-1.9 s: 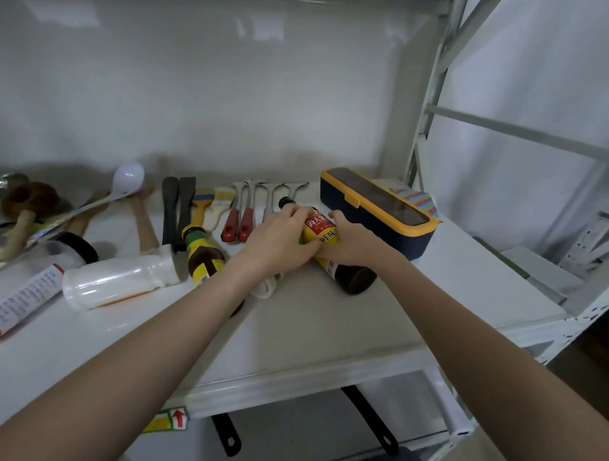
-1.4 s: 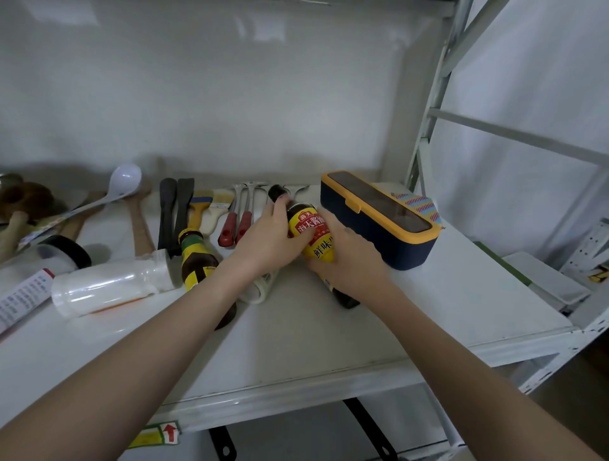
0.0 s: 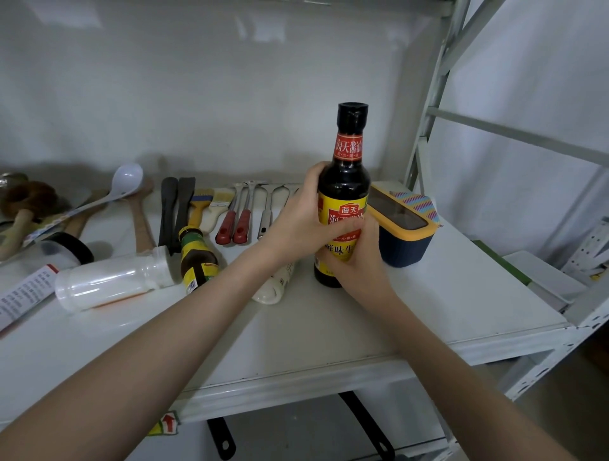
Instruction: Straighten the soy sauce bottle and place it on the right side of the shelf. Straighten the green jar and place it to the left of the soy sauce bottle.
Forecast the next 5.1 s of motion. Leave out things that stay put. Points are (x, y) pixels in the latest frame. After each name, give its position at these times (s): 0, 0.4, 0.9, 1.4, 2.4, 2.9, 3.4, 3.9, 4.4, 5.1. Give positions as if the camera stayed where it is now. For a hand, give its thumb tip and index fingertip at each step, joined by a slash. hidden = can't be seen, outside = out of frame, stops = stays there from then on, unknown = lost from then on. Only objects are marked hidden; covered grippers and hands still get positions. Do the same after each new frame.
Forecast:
green and white jar: (275, 282) (275, 282) (275, 282) (275, 282) (274, 267) (269, 256) (264, 259) (264, 260) (265, 260) (273, 261)
left hand: (357, 221)/(332, 162) (356, 248)/(337, 200) (356, 249)/(337, 204) (358, 236)/(337, 192) (291, 257)/(273, 225) (290, 269)/(267, 192) (276, 280)/(273, 211) (284, 236)/(286, 213) (274, 232)/(291, 210) (285, 238)/(274, 189)
right hand: (312, 246)/(348, 205) (319, 265)/(341, 222) (322, 263)/(344, 223) (325, 259)/(348, 221) (290, 257)/(293, 239) (279, 250)/(298, 205) (267, 259)/(288, 211) (268, 279)/(273, 237) (262, 278)/(276, 235) (260, 277)/(278, 239)

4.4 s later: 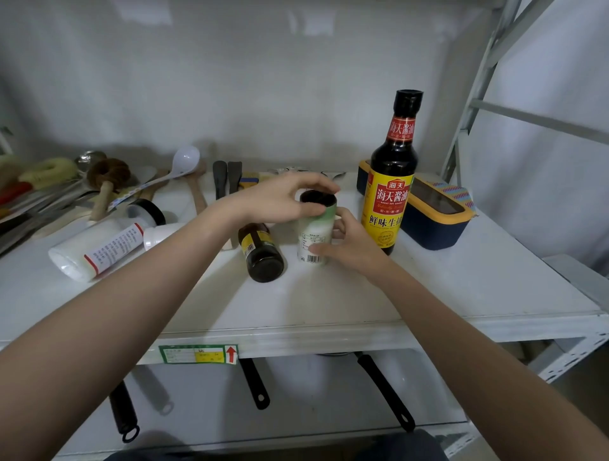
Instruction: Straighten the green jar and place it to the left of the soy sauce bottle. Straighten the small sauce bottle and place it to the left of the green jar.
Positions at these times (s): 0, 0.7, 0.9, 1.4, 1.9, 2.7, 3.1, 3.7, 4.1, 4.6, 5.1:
small sauce bottle with yellow cap: (258, 247) (258, 247) (258, 247) (258, 247) (258, 247) (258, 247) (258, 247) (256, 241) (251, 224) (253, 214) (258, 213)
left hand: (324, 205)/(339, 187) (335, 209)/(324, 168) (329, 210)/(322, 170) (339, 208)/(327, 174) (329, 205)/(327, 183) (316, 197)/(312, 173) (274, 194)/(278, 176) (240, 221)/(235, 210) (248, 204)/(232, 197) (261, 191)/(233, 159) (250, 209)/(252, 161)
right hand: (308, 247)/(321, 212) (307, 246)/(323, 214) (305, 246)/(322, 212) (307, 250)/(325, 220) (316, 254)/(327, 221) (323, 250)/(338, 216) (315, 228)/(314, 215) (237, 246)/(268, 224) (239, 240)/(260, 204) (236, 246)/(265, 194) (247, 244)/(255, 203)

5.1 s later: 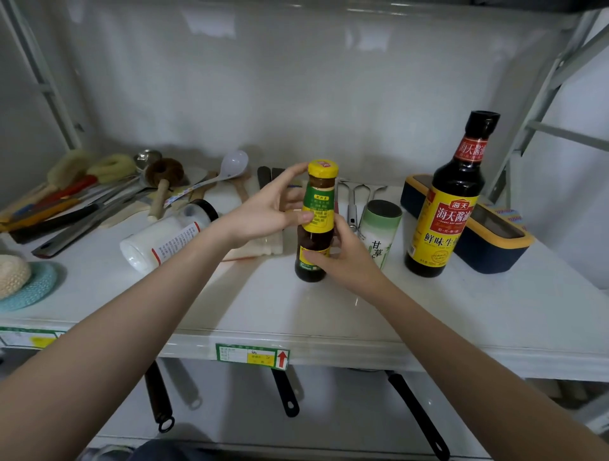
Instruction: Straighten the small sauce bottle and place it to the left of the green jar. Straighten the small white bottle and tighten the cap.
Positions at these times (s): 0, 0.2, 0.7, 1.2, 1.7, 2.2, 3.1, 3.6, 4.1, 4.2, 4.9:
small white bottle with orange label: (247, 244) (247, 244) (247, 244) (247, 244) (247, 244) (247, 244) (243, 240) (239, 226) (235, 231) (235, 230) (239, 228)
left hand: (311, 218)/(315, 171) (324, 206)/(321, 177) (325, 205)/(321, 170) (332, 204)/(327, 176) (330, 203)/(321, 176) (322, 200)/(321, 177) (253, 258)/(246, 213) (255, 243)/(240, 209) (249, 243)/(228, 232) (249, 243)/(231, 231) (249, 226)/(238, 188)
right hand: (303, 252)/(313, 212) (301, 252)/(317, 217) (309, 266)/(318, 229) (313, 269)/(323, 235) (309, 264)/(319, 235) (309, 263)/(319, 229) (257, 244)/(270, 209) (258, 226)/(267, 193) (235, 211)/(234, 194) (232, 212)/(235, 197) (221, 201)/(235, 188)

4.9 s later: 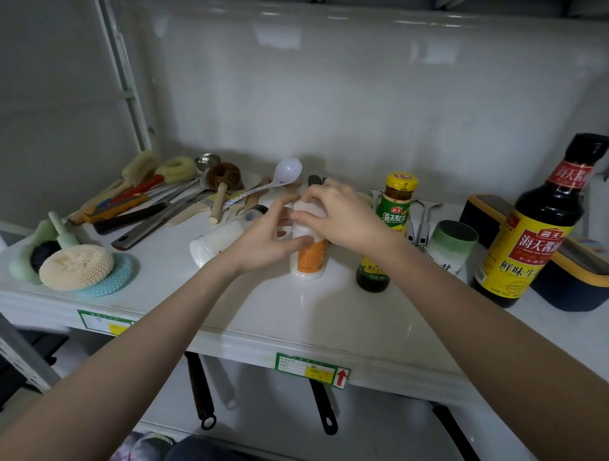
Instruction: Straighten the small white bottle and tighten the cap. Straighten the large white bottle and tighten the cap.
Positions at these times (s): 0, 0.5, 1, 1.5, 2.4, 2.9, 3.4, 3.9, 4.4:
large white bottle with black cap: (228, 237) (228, 237) (228, 237) (228, 237) (228, 237) (228, 237) (239, 236) (237, 233) (235, 221)
left hand: (314, 237)/(305, 198) (309, 238)/(304, 204) (313, 236)/(304, 206) (312, 235)/(304, 206) (314, 241)/(306, 210) (295, 227)/(304, 210) (247, 228)/(249, 210) (244, 249)/(219, 206) (230, 241)/(212, 216)
right hand: (291, 211)/(303, 199) (292, 210)/(303, 205) (289, 208)/(311, 206) (289, 208)/(310, 205) (297, 210)/(315, 207) (296, 209)/(312, 203) (261, 209)/(256, 199) (241, 234)/(241, 218) (235, 231)/(255, 212)

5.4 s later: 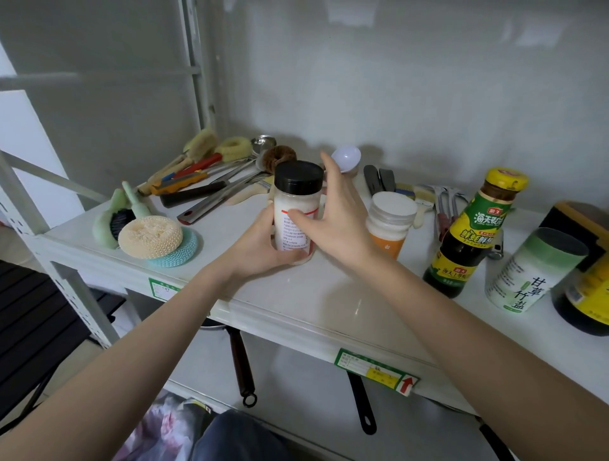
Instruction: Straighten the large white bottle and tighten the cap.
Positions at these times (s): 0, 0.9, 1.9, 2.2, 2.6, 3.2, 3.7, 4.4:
small white bottle with orange label: (387, 230) (387, 230) (387, 230) (387, 230) (387, 230) (391, 241) (396, 244) (407, 246)
large white bottle with black cap: (297, 211) (303, 210) (307, 212) (316, 213) (321, 216) stops
left hand: (309, 254)/(302, 208) (317, 232)/(295, 183) (321, 259)/(307, 198) (328, 243)/(311, 191) (333, 247)/(314, 198) (333, 247)/(312, 198) (333, 247)/(315, 209) (333, 225)/(300, 166)
right hand: (293, 209)/(321, 154) (276, 182)/(314, 166) (293, 184)/(295, 164) (300, 184)/(306, 173) (310, 186)/(313, 173) (362, 219)/(367, 191) (369, 234)/(369, 198) (379, 218)/(380, 175)

